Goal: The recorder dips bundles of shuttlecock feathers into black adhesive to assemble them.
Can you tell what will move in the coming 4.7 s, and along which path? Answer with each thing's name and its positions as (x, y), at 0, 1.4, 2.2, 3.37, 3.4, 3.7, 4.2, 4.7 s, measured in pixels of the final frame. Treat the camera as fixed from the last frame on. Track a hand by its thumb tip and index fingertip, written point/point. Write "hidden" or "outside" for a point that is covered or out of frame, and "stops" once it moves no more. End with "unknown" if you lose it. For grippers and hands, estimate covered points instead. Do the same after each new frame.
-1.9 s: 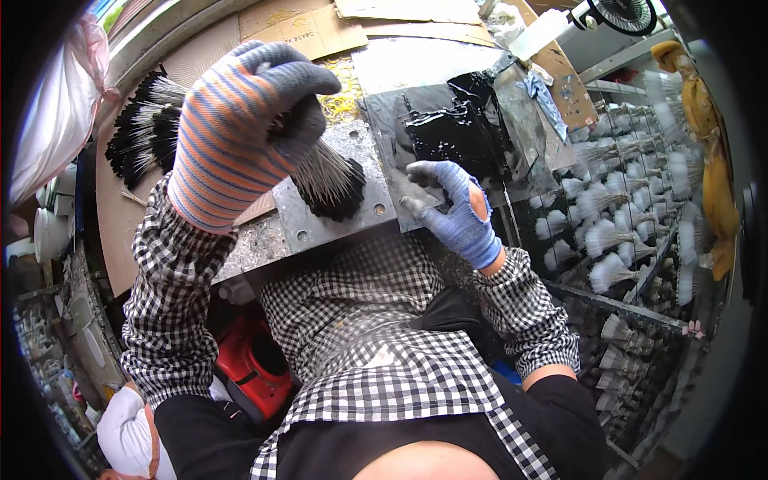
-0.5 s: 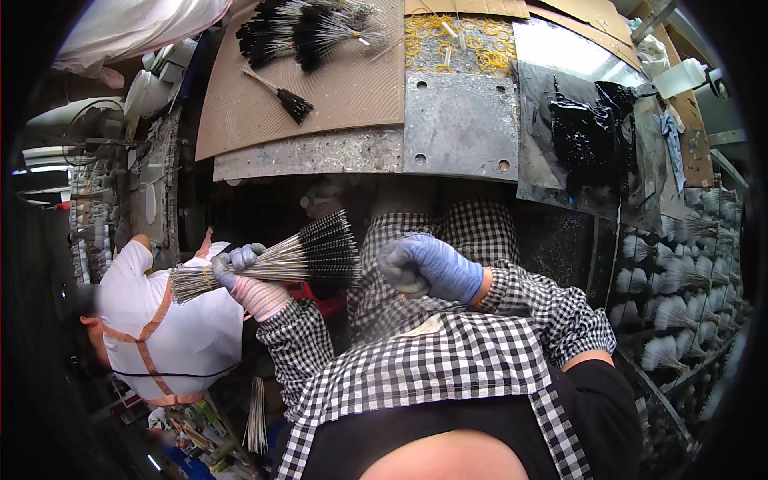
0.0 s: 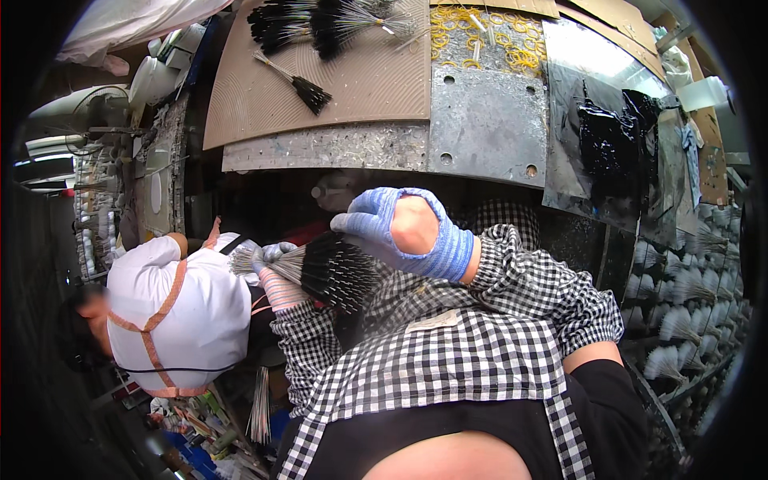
bundle of black-bristled wire brushes: (300, 266) (318, 254) (500, 93) hidden hidden hidden (650, 141) (664, 140)
left hand: (254, 244)/(265, 260) (276, 242)/(285, 240) (535, 29)/(570, 21) outside/(594, 7) (543, 6)/(588, 14) (654, 63)/(678, 77) (720, 134)/(705, 109) unknown
right hand: (362, 235)/(346, 218) (422, 220)/(426, 212) (466, 114)/(480, 80) (463, 100)/(470, 69) (464, 105)/(474, 70) (526, 121)/(538, 98) (607, 123)/(617, 110) (616, 118)/(621, 114)

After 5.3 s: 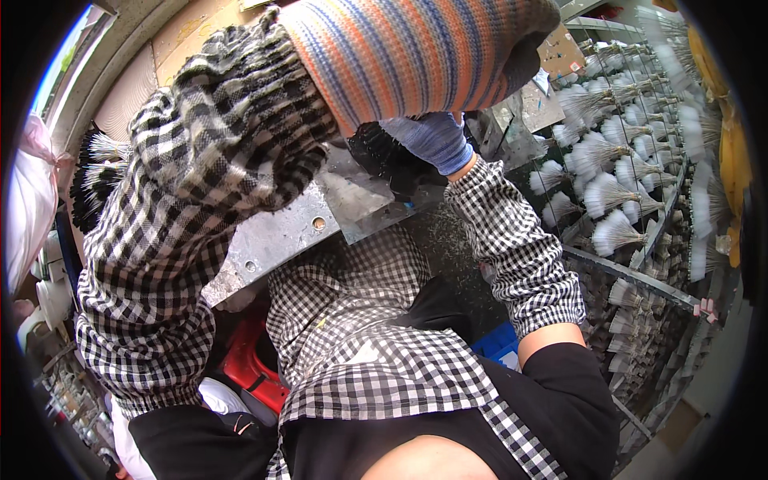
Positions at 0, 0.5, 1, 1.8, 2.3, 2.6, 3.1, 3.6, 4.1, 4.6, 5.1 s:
bundle of black-bristled wire brushes: (390, 134) (382, 144) (378, 149) (285, 227) (204, 185) (207, 256) (248, 335) (247, 342) (204, 335) (162, 323) (124, 321)
thin metal adhesive spreader: (472, 163) (472, 163) (472, 163) (472, 163) (472, 163) (472, 163) (472, 163) (472, 163) (472, 163) (484, 158) (458, 173)
left hand: (528, 49)/(505, 26) (508, 48)/(500, 28) (503, 49)/(495, 29) (300, 270)/(318, 222) (256, 209)/(251, 195) (264, 259)/(255, 245) (279, 341)/(263, 329) (274, 348)/(258, 334) (253, 345)/(231, 328) (155, 410)/(151, 322) (116, 347)/(94, 291)
right hand: (374, 112)/(369, 88) (370, 112)/(377, 91) (366, 116)/(368, 89) (278, 200)/(266, 192) (302, 302)/(268, 308) (269, 318)/(231, 261) (261, 375)/(236, 344) (266, 382)/(235, 350) (435, 243)/(442, 221) (512, 227)/(510, 224) (485, 241)/(487, 235)

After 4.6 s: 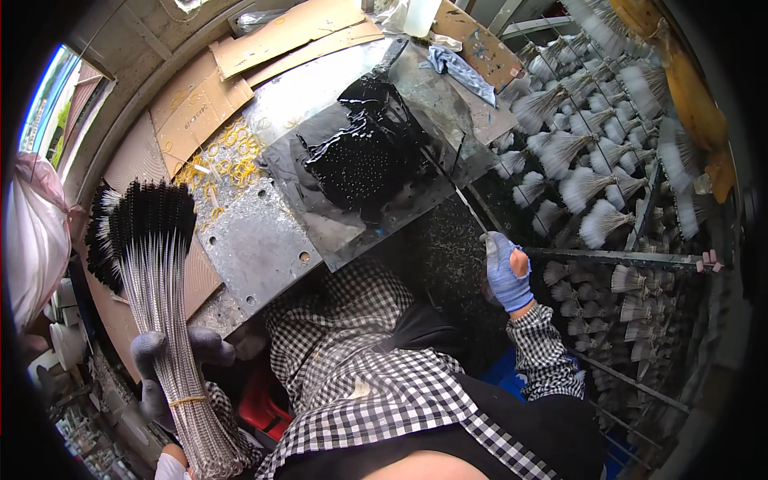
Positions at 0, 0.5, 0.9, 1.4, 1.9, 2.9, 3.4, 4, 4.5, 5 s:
bundle of black-bristled wire brushes: (166, 324) (136, 324) (130, 332) (159, 327) (181, 344) (188, 350) (193, 346) (208, 298) (338, 141) (332, 134)
thin metal adhesive spreader: (450, 181) (430, 200) (433, 188) (433, 192) (437, 186) (402, 216) (387, 225) (429, 189) stops
left hand: (152, 391)/(157, 324) (128, 338)/(113, 302) (112, 344)/(90, 308) (123, 368)/(91, 333) (152, 387)/(120, 354) (154, 402)/(121, 368) (152, 399)/(126, 366) (148, 335)/(117, 278) (399, 35)/(385, 1) (380, 53)/(373, 46)
right hand: (486, 240)/(486, 238) (465, 259)/(467, 254) (467, 246)/(467, 237) (465, 249)/(465, 239) (470, 240)/(470, 232) (444, 270)/(441, 257) (437, 274)/(433, 263) (465, 232)/(494, 195) (315, 167)/(316, 146) (316, 156)/(320, 144)

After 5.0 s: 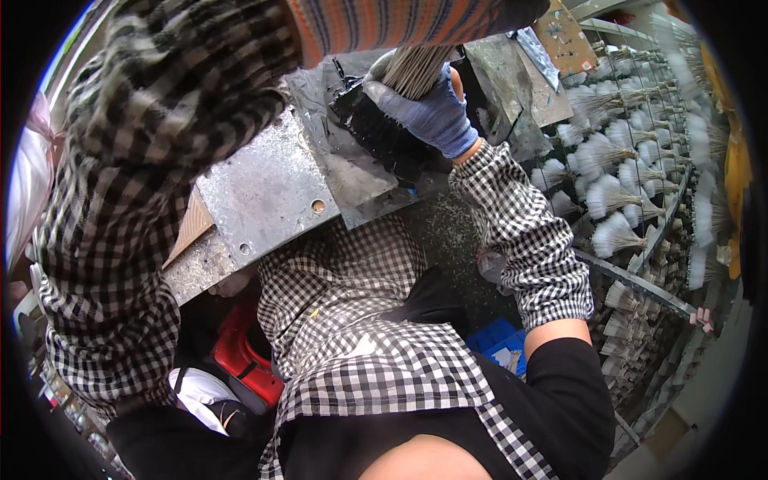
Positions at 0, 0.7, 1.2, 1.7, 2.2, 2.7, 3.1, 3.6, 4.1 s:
bundle of black-bristled wire brushes: (415, 70) (419, 62) (419, 69) (429, 80) (387, 178) (210, 138) (216, 193) (228, 326) (211, 310)
left hand: (539, 7)/outside (537, 11)/(509, 9) (545, 2)/(516, 1) (556, 17)/(539, 4) (206, 87)/(358, 23) (271, 160)/(263, 150) (269, 214)/(260, 203) (267, 336)/(243, 321) (247, 340)/(232, 329)
right hand: (372, 89)/(379, 76) (376, 85)/(377, 71) (376, 86)/(387, 73) (384, 91)/(381, 76) (357, 95)/(358, 72) (310, 265)/(261, 272) (300, 263)/(280, 263) (269, 331)/(252, 318) (269, 361)/(243, 362)

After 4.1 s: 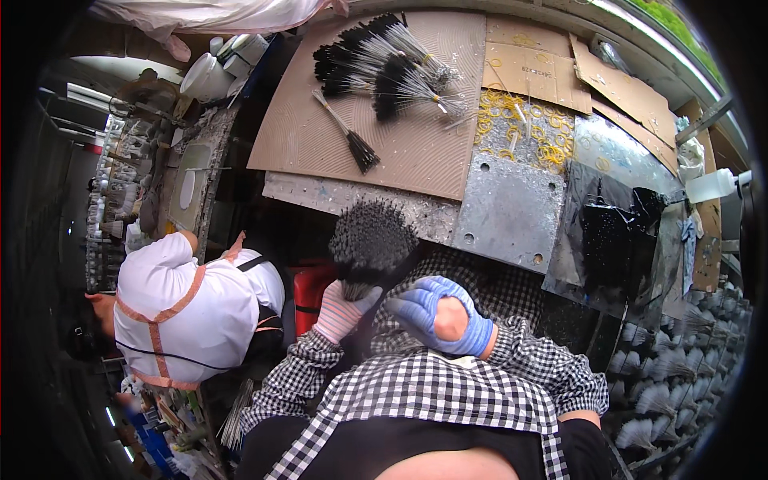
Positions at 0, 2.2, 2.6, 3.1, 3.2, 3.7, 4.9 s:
bundle of black-bristled wire brushes: (370, 246) (636, 196) (678, 250) (654, 248) (654, 251) (661, 251) (369, 196)
left hand: (377, 291)/(370, 273) (693, 187)/(692, 173) (678, 249)/(693, 245) (650, 243)/(672, 243) (648, 246)/(670, 246) (648, 253)/(674, 249) (322, 188)/(351, 164)
right hand: (405, 319)/(389, 302) (617, 221)/(629, 208) (613, 229)/(623, 223) (602, 231)/(613, 222) (603, 233)/(614, 223) (604, 236)/(614, 233) (541, 305)/(550, 296)

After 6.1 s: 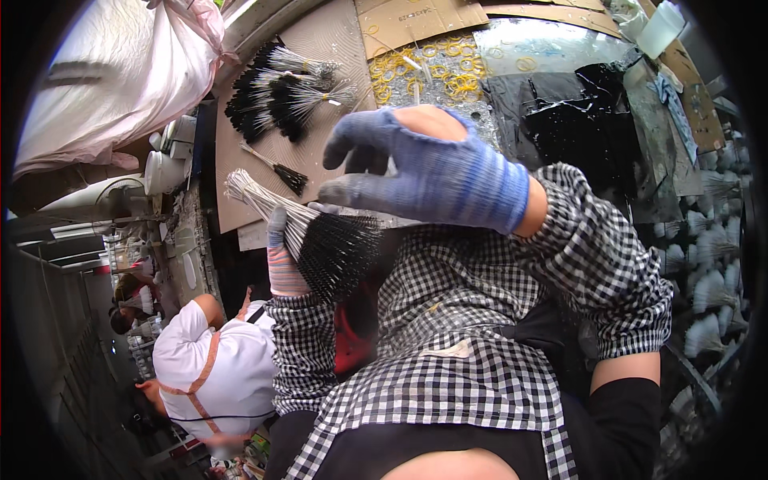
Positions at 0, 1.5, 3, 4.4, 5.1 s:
bundle of black-bristled wire brushes: (302, 228) (326, 145) (597, 113) (482, 51) (547, 107)
left hand: (270, 212)/(312, 198) (342, 176)/(342, 126) (600, 120)/(616, 101) outside (609, 63)/(602, 8)
right hand: (340, 200)/(351, 161) (414, 204)/(413, 187) (554, 131)/(559, 120) (514, 108)/(529, 89) (561, 115)/(568, 102)

